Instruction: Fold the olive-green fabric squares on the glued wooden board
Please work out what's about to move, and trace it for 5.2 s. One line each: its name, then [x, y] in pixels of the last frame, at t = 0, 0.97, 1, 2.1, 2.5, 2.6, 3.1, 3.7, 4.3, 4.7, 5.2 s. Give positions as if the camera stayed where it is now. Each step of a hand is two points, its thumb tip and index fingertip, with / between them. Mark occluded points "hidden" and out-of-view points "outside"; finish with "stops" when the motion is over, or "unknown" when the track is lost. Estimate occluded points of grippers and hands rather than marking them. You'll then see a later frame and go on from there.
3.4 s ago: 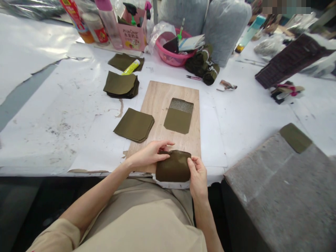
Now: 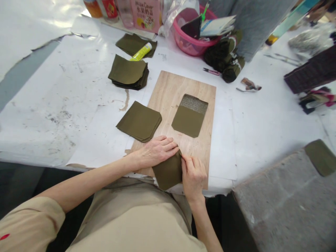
left hand: [172, 152]/[178, 149] [176, 155]/[178, 155] [176, 156]/[177, 155] [176, 157]/[179, 158] [178, 159]/[181, 160] [177, 160]/[181, 161] [178, 162]/[182, 162] [179, 165]/[184, 165] [179, 167]/[188, 168] [178, 167]/[187, 168] [174, 165]/[182, 162]
right hand: [184, 159]/[182, 156] [184, 161]/[182, 157] [184, 161]/[182, 157] [186, 166]/[185, 162] [187, 168]/[185, 163] [188, 168]/[185, 164] [189, 171]/[187, 167] [190, 174]/[188, 169] [192, 178]/[189, 172] [194, 182]/[189, 174] [194, 178]/[193, 174]

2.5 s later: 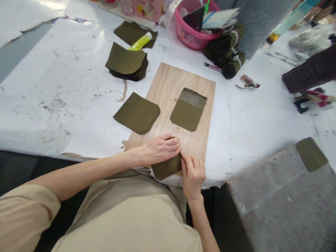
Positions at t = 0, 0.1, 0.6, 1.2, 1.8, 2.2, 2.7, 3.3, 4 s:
left hand: [175, 151]/[178, 152] [175, 152]/[178, 153] [175, 154]/[179, 154] [176, 157]/[181, 157] [176, 159]/[184, 160] [175, 159]/[184, 160] [171, 157]/[179, 154] [171, 156]/[173, 154] [173, 147]/[170, 148]
right hand: [184, 160]/[182, 156] [184, 160]/[182, 156] [185, 163]/[184, 159] [186, 166]/[184, 161] [188, 170]/[185, 164] [190, 174]/[186, 166] [190, 169]/[189, 166] [179, 155]/[182, 151] [185, 152]/[181, 153]

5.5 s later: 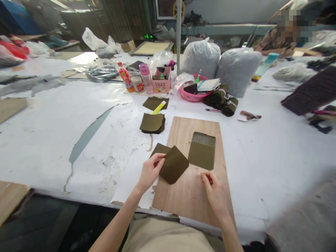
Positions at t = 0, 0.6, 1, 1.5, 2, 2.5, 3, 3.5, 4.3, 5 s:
olive-green fabric square: [173, 165] [166, 160] [165, 160] stops
olive-green fabric square: [202, 155] [202, 155] [202, 155] [203, 152] [202, 152] [203, 151] [207, 151] [258, 162] [201, 192] [196, 198]
left hand: [164, 160]/[165, 158] [154, 157]/[155, 153] [156, 157]/[157, 153] [191, 172]/[195, 171] [199, 171]/[202, 168] [191, 166]/[196, 161] [189, 160]/[194, 156] [189, 161]/[194, 156] [190, 201]/[192, 192] [190, 189]/[191, 188]
right hand: [204, 175]/[201, 176] [201, 174]/[199, 174] [199, 165]/[196, 164] [205, 162]/[201, 161] [203, 162]/[200, 163] [207, 161]/[204, 162] [217, 158]/[213, 160] [266, 168]/[261, 168] [194, 205]/[191, 208] [205, 185]/[207, 187]

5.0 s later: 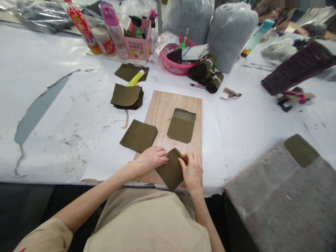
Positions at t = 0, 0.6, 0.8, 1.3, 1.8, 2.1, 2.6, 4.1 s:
left hand: [167, 162]/[168, 161] [172, 156]/[178, 151] [172, 157]/[177, 151] [171, 156]/[175, 152] [172, 156]/[175, 153] [172, 156]/[175, 153] [172, 156]/[175, 152] [173, 158]/[178, 154]

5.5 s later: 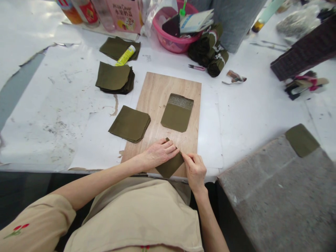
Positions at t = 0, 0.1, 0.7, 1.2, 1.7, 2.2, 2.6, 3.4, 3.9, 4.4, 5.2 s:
olive-green fabric square: [169, 160] [169, 161] [169, 160] [169, 159] [168, 158] [169, 162] [157, 149] [136, 123] [136, 124] [136, 124] [129, 124]
left hand: [172, 152]/[179, 150] [172, 152]/[179, 150] [174, 155]/[183, 154] [168, 151]/[175, 147] [163, 147]/[165, 143] [171, 150]/[173, 149] [151, 137]/[154, 137] [119, 118]/[121, 112] [117, 116]/[120, 114] [121, 122]/[118, 116] [156, 127]/[162, 123]
right hand: [187, 159]/[182, 153] [187, 160]/[182, 154] [189, 163]/[184, 156] [192, 166]/[187, 159] [183, 154]/[183, 154] [181, 152]/[180, 156] [191, 145]/[189, 146] [175, 132]/[176, 128] [173, 127]/[172, 127] [170, 127]/[171, 126] [177, 125]/[176, 127]

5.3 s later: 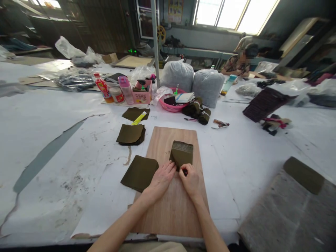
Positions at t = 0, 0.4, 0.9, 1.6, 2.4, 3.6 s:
olive-green fabric square: [182, 160] [198, 161] [187, 195] [177, 207] [173, 211] [174, 213]
left hand: [170, 171]/[175, 166] [171, 168]/[176, 161] [174, 171]/[176, 169] [168, 215]/[174, 206] [171, 197]/[175, 191] [171, 194]/[175, 188]
right hand: [182, 170]/[181, 171] [209, 165]/[205, 165] [189, 209]/[187, 212] [181, 205]/[179, 206] [182, 192]/[182, 194] [184, 196]/[177, 191]

